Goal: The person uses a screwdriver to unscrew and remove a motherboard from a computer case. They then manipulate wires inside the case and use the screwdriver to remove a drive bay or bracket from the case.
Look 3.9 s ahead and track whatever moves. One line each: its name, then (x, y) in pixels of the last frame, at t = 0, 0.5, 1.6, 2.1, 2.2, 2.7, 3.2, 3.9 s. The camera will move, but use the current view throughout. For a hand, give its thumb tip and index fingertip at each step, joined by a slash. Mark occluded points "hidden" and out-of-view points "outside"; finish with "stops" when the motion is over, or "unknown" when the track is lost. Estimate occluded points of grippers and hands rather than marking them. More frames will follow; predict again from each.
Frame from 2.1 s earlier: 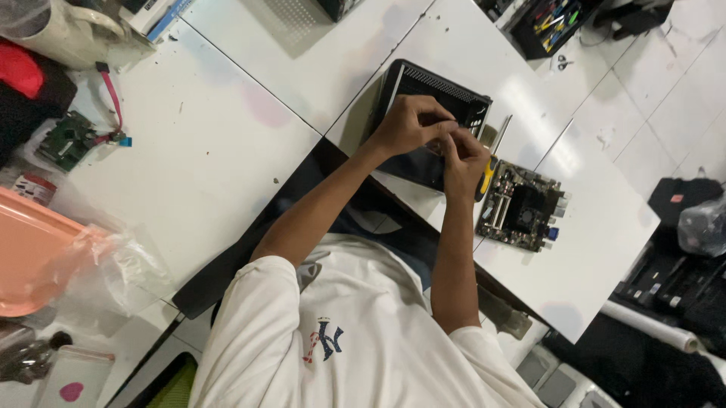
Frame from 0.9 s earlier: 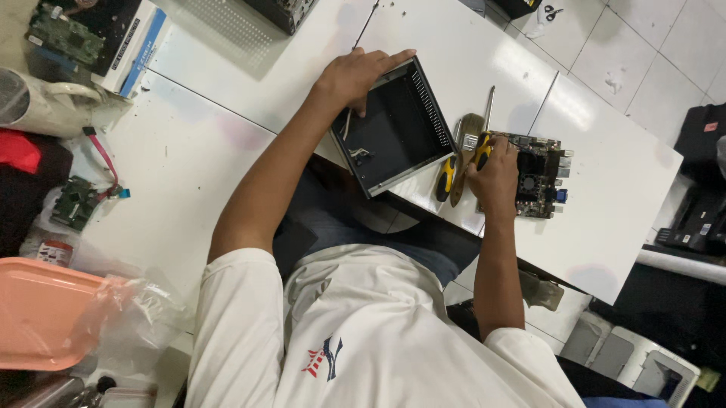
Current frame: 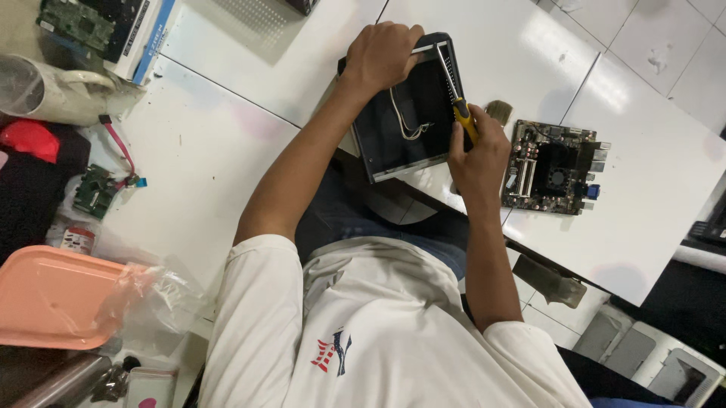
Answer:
yellow and black screwdriver: (461, 108) (450, 119) (450, 118) (450, 116) (451, 117) (458, 111) (462, 109) (466, 104)
left hand: (422, 56)/(410, 42) (422, 59)/(418, 43) (418, 56)/(414, 47) (419, 55)/(416, 46) (419, 56)/(417, 48) (415, 50)/(415, 51) (407, 54)/(414, 53) (428, 50)/(407, 61)
right hand: (458, 125)/(467, 108) (450, 137)/(461, 114) (447, 135)/(460, 112) (445, 129)/(462, 111) (437, 135)/(463, 121) (454, 120)/(461, 123) (460, 121)/(470, 103) (468, 116)/(474, 103)

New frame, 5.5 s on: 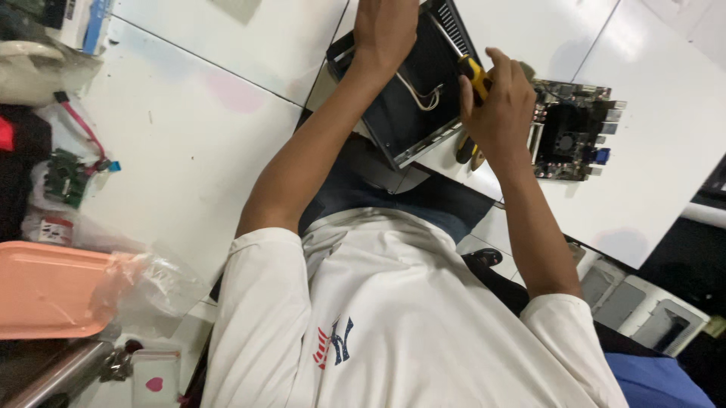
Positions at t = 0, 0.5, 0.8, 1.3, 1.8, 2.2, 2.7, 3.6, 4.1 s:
yellow and black screwdriver: (468, 66) (463, 61) (478, 63) (466, 74) (484, 66) (468, 78) (472, 75) (470, 73) (479, 69)
right hand: (469, 75)/(485, 55) (466, 75)/(478, 55) (471, 71)/(503, 83) (464, 98)/(471, 80) (493, 86)/(510, 64) (474, 91)/(467, 92) (469, 80)/(483, 94) (479, 84)/(475, 81) (482, 86)/(495, 60)

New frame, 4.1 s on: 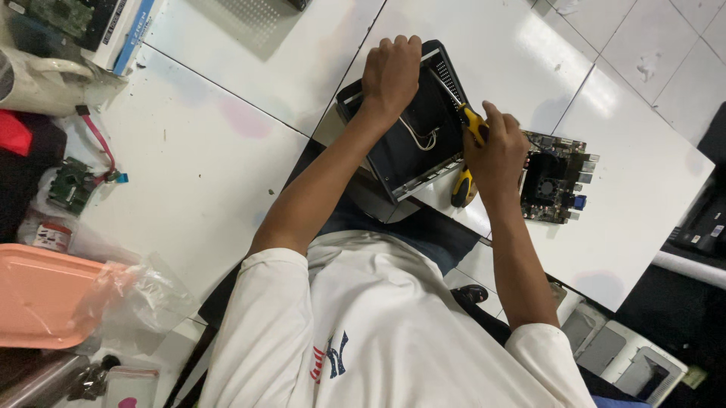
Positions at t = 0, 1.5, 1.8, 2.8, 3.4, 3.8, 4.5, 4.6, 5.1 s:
yellow and black screwdriver: (467, 114) (459, 113) (461, 116) (455, 117) (456, 122) (455, 121) (460, 118) (461, 122) (451, 120)
left hand: (408, 61)/(411, 56) (413, 56)/(414, 57) (413, 60)/(414, 59) (415, 51)/(414, 54) (416, 52)/(415, 55) (418, 55)/(416, 57) (411, 50)/(413, 49) stops
right hand: (469, 130)/(481, 108) (462, 126)/(476, 124) (458, 125)/(478, 115) (472, 127)/(463, 116) (454, 134)/(469, 121) (461, 134)/(469, 121) (456, 131)/(473, 123) (463, 138)/(466, 120) (455, 140)/(455, 121)

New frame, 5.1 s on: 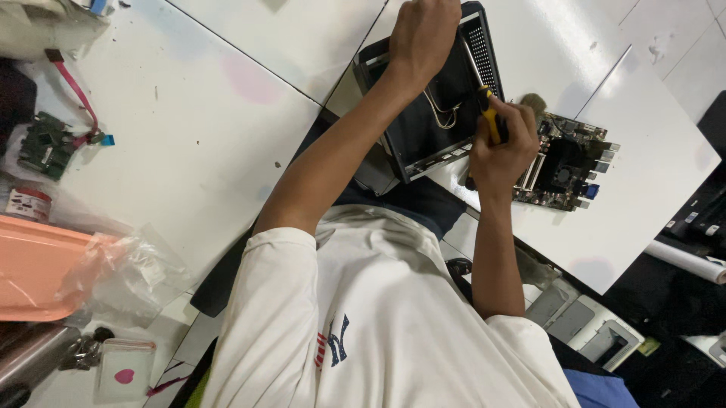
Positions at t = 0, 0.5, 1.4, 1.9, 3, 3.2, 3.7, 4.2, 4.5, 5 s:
left hand: (440, 6)/(444, 13) (446, 16)/(445, 15) (446, 15)/(449, 16) (444, 16)/(447, 23) (438, 15)/(442, 27) (439, 22)/(442, 19) (432, 24)/(428, 20) (430, 28)/(426, 18) (429, 31)/(424, 22) (433, 35)/(427, 26)
right hand: (486, 121)/(490, 101) (489, 113)/(497, 96) (505, 107)/(501, 100) (494, 122)/(505, 101) (492, 117)/(504, 104) (485, 124)/(499, 115) (482, 119)/(506, 109) (495, 109)/(512, 101) (482, 112)/(499, 103) (474, 119)/(501, 109)

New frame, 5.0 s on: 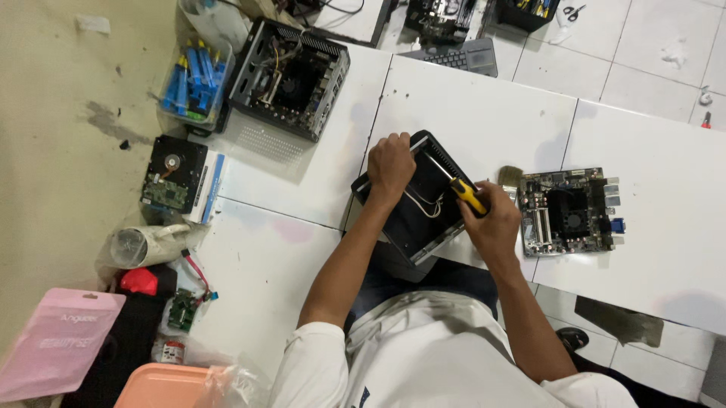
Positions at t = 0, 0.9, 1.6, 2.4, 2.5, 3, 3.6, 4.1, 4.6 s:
left hand: (411, 154)/(405, 151) (407, 144)/(405, 143) (407, 142)/(407, 141) stops
right hand: (460, 202)/(476, 189) (460, 192)/(469, 175) (464, 181)/(478, 169) (458, 187)/(467, 183) (459, 185)/(468, 179) (469, 185)/(472, 181) (478, 186)/(479, 175) (494, 191)/(496, 188) (491, 194)/(503, 199)

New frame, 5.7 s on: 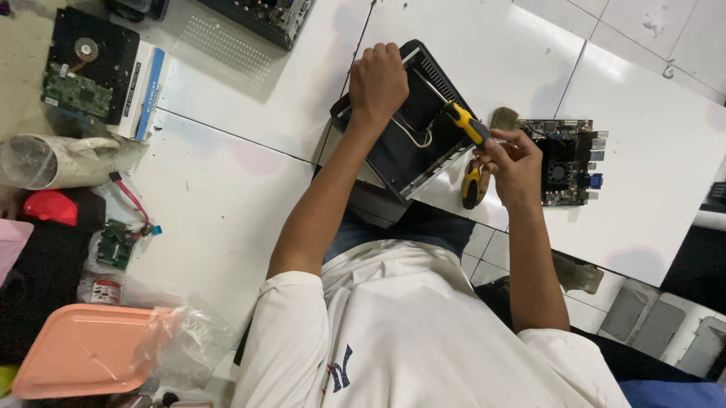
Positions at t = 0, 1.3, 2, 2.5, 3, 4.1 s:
yellow and black screwdriver: (456, 112) (454, 119) (454, 117) (451, 120) (481, 122) (491, 132)
left hand: (398, 63)/(392, 60) (401, 69)/(393, 62) (400, 67)/(393, 61) (395, 66)/(393, 62) (395, 74)/(410, 51) (318, 37)/(315, 38)
right hand: (486, 140)/(490, 137) (481, 150)/(484, 140) (474, 153)/(488, 135) (475, 148)/(487, 133) (507, 154)/(522, 143) (520, 162)/(533, 153)

